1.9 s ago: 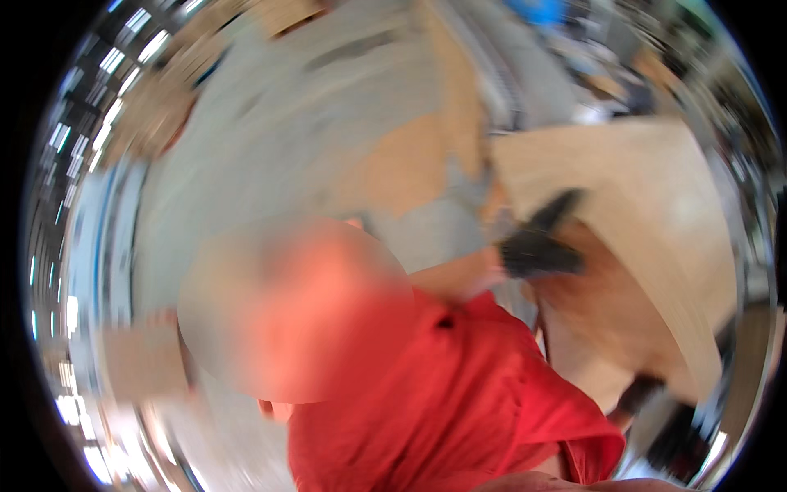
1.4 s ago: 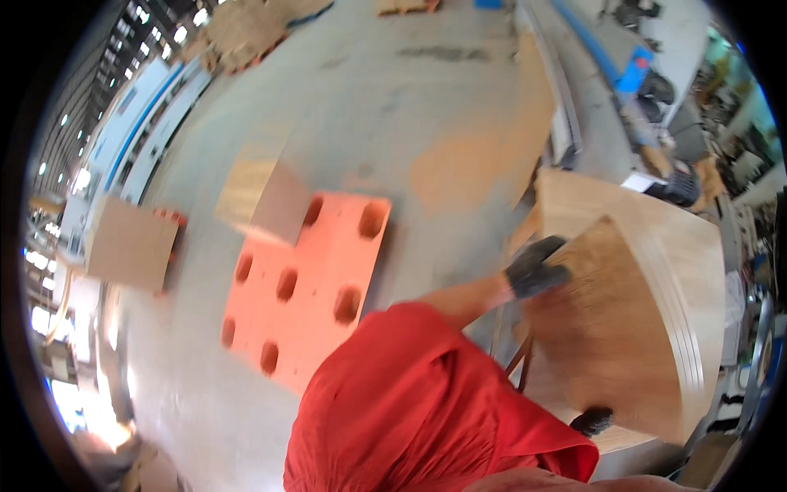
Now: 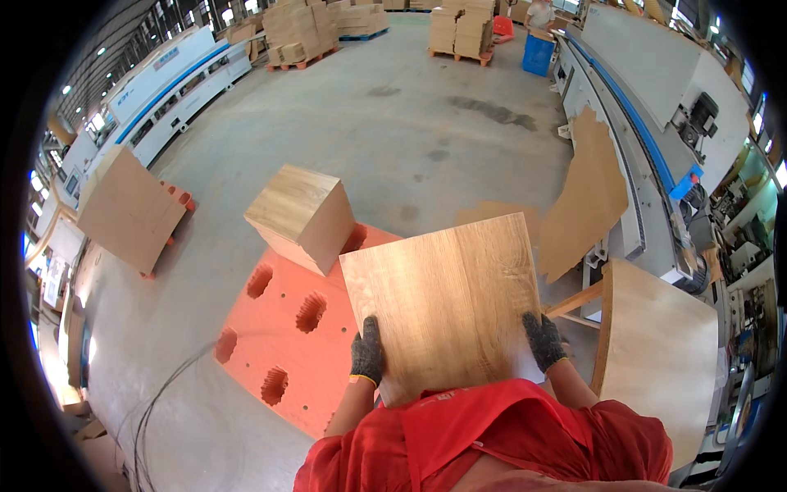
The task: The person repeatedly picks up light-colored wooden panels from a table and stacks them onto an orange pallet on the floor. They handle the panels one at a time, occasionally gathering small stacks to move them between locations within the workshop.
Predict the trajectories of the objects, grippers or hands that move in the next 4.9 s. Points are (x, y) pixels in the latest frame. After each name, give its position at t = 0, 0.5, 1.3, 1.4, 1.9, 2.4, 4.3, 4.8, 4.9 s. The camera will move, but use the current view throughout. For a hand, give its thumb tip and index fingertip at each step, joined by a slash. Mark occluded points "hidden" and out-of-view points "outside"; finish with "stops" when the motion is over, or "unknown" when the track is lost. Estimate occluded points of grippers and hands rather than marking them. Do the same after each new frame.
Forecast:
stack of light wooden panels: (443, 307) (443, 273) (290, 323) (283, 318) (298, 308) (304, 301) (314, 255) stops
left hand: (371, 319)/(380, 327) (383, 272)/(385, 288) (246, 330)/(261, 343) (244, 327)/(257, 341) (265, 317)/(276, 329) (272, 307)/(283, 315) (307, 224)/(309, 213) stops
right hand: (525, 318)/(526, 321) (506, 263)/(506, 271) (316, 274)/(320, 270) (303, 277)/(307, 274) (308, 273)/(319, 276) (308, 288)/(312, 281) (371, 167)/(375, 161) (366, 163)/(369, 157) (362, 163)/(365, 156)

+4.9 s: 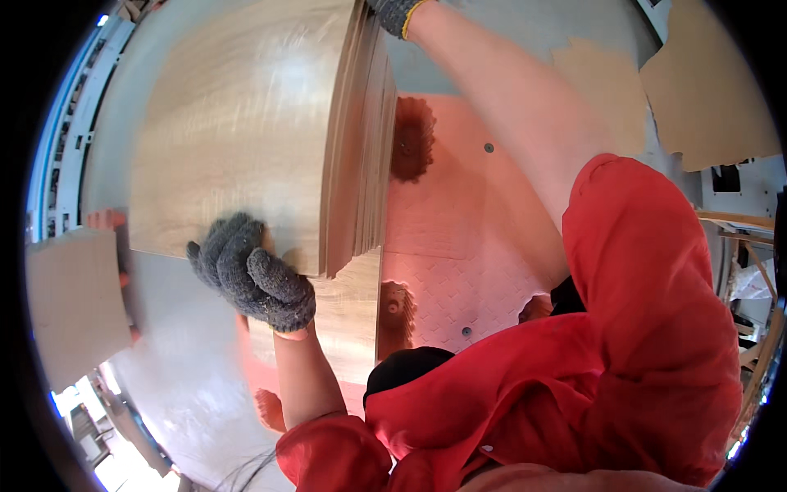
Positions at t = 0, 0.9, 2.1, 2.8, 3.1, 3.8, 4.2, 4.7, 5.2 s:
left hand: (255, 250)/(253, 220) (332, 222)/(258, 196) (559, 206)/(542, 197) (732, 150)/(713, 143) (754, 147)/(743, 138) (766, 190)/(752, 178) (751, 187)/(734, 175) unknown
right hand: outside (334, 14)/outside unknown

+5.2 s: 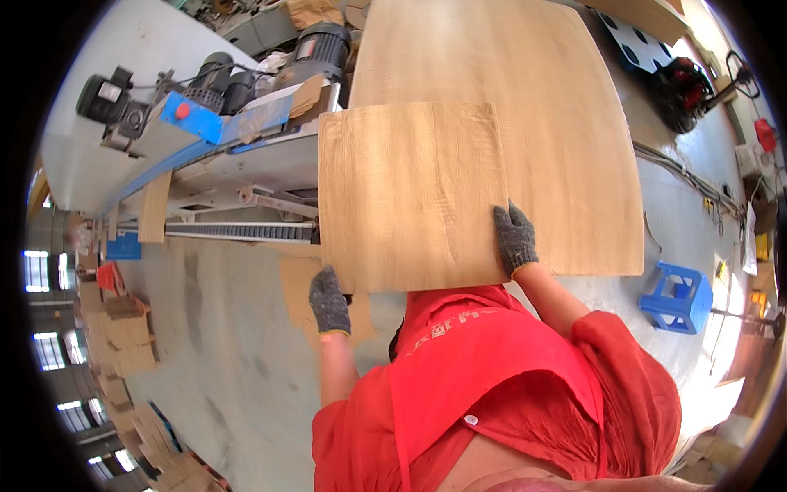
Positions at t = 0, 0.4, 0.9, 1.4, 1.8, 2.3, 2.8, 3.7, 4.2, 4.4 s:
light wooden panel: (414, 197) (436, 181) (455, 179) (483, 189) (485, 194) (403, 186) stops
light wooden panel: (154, 207) (154, 207) (154, 207) (154, 207) (154, 207) (293, 184) (380, 184) (484, 196) stops
light wooden panel: hidden hidden hidden (138, 210) (138, 210) (138, 210) (138, 210) (138, 210) (138, 210) (203, 213)
left hand: (323, 271)/(335, 275) (357, 274)/(367, 280) (368, 262)/(380, 271) (382, 265)/(393, 271) (375, 286)/(374, 280) (351, 334)/(352, 330) (309, 282)/(327, 265) (386, 270)/(376, 264) (238, 261)/(247, 258) (234, 252)/(244, 251)
right hand: (497, 210)/(499, 202) (540, 218)/(549, 204) (556, 226)/(565, 210) (568, 231)/(574, 218) (545, 202)/(561, 179) (341, 176)/(338, 183) (464, 185)/(463, 172) (538, 219)/(559, 194) (481, 204)/(496, 168) (417, 218)/(422, 189)

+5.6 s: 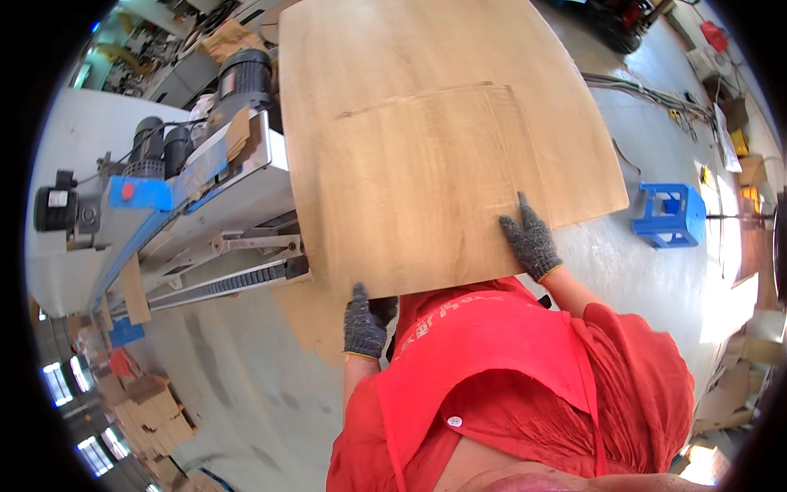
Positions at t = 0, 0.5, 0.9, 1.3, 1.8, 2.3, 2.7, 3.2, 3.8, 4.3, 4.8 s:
light wooden panel: (424, 197) (443, 178) (444, 189) (418, 221) (456, 292) (484, 316) (507, 254) (509, 411) outside outside outside
left hand: (358, 287)/(373, 282) (340, 284)/(339, 280) (353, 275)/(339, 269) (397, 263)/(367, 269) (431, 320)/(437, 320) (449, 340)/(423, 339) (461, 319)/(430, 316) (493, 392)/(490, 383) (535, 439)/(534, 427) (544, 468)/(545, 448) (510, 489)/(516, 472)
right hand: (501, 221)/(518, 195) (503, 184)/(524, 149) (507, 169)/(536, 141) (490, 163)/(508, 127) (473, 187)/(469, 171) (548, 138)/(535, 124) (540, 134)/(528, 128) (499, 217)/(495, 215) (458, 424)/(439, 419) (462, 472)/(448, 470) (442, 491)/(435, 487)

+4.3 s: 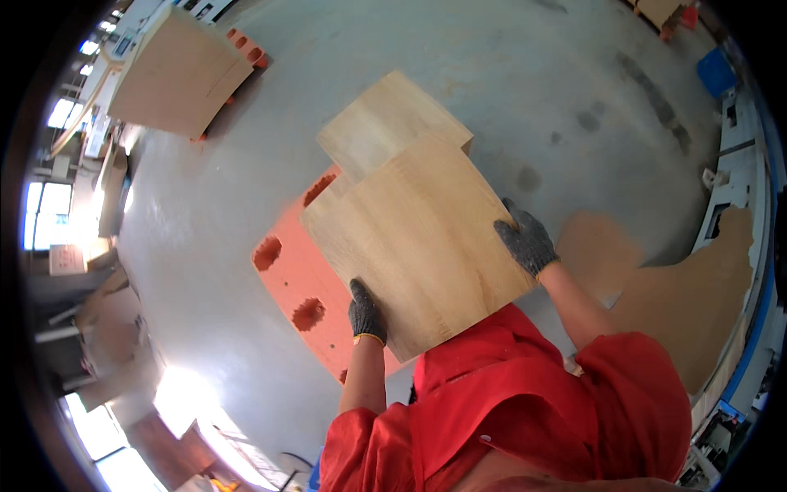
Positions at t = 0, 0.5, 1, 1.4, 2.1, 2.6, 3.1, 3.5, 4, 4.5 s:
light wooden panel: (418, 244) (417, 53) (433, 47) (430, 53) (457, 59) (451, 84) (445, 81) (467, 96) (467, 96) hidden
light wooden panel: hidden hidden hidden hidden hidden hidden hidden hidden (726, 387) (695, 440)
left hand: (352, 277)/(371, 288) (330, 160)/(343, 184) (339, 144)/(353, 159) (337, 148)/(349, 163) (370, 156)/(375, 172) (361, 165)/(376, 177) (372, 151)/(377, 162) (381, 247)/(395, 260) (478, 258)/(472, 269) (583, 302)/(572, 303)
right hand: (500, 223)/(509, 199) (436, 100)/(444, 95) (441, 94)/(447, 90) (441, 91)/(447, 88) (449, 84)/(454, 93) (465, 111)/(471, 107) (461, 91)/(473, 95) (530, 232)/(534, 229) (652, 383)/(659, 381) (666, 452)/(661, 441)

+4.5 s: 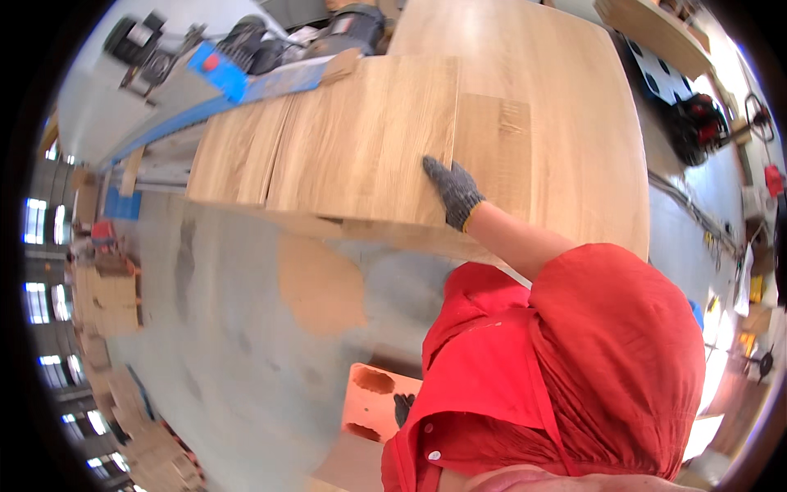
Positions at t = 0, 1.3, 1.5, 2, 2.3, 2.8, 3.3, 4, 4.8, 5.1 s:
light wooden panel: (494, 154) (494, 154) (494, 154) (494, 154) (485, 154) (469, 156) (483, 157) (467, 175) (500, 158) hidden
light wooden panel: (366, 141) (476, 140) (476, 140) (476, 140) (507, 131) (548, 120) (540, 125) (514, 151) (538, 142) hidden
light wooden panel: (237, 154) (286, 144) (344, 162) (494, 191) (474, 184) (500, 243) (501, 263) (520, 260) (528, 249) (578, 228)
light wooden panel: (129, 172) (129, 172) (129, 172) (129, 172) (129, 172) (129, 172) (129, 172) (334, 125) (510, 140) (529, 209)
left hand: (388, 389)/(395, 388) (374, 382)/(382, 384) (366, 380)/(376, 380) (399, 211)/(377, 193) (400, 164)/(367, 167) (464, 282)/(429, 285) (455, 293)/(437, 296) (270, 227)/(281, 232) (389, 283)/(392, 276) (501, 317)/(506, 310)
right hand: (427, 159)/(429, 163) (314, 141)/(321, 154) (395, 159)/(388, 165) (565, 206)/(563, 214) (553, 172)/(566, 162) (581, 204)/(583, 184) (600, 234)/(600, 211) (604, 238)/(603, 218) (604, 233)/(605, 213) (599, 227)/(599, 210)

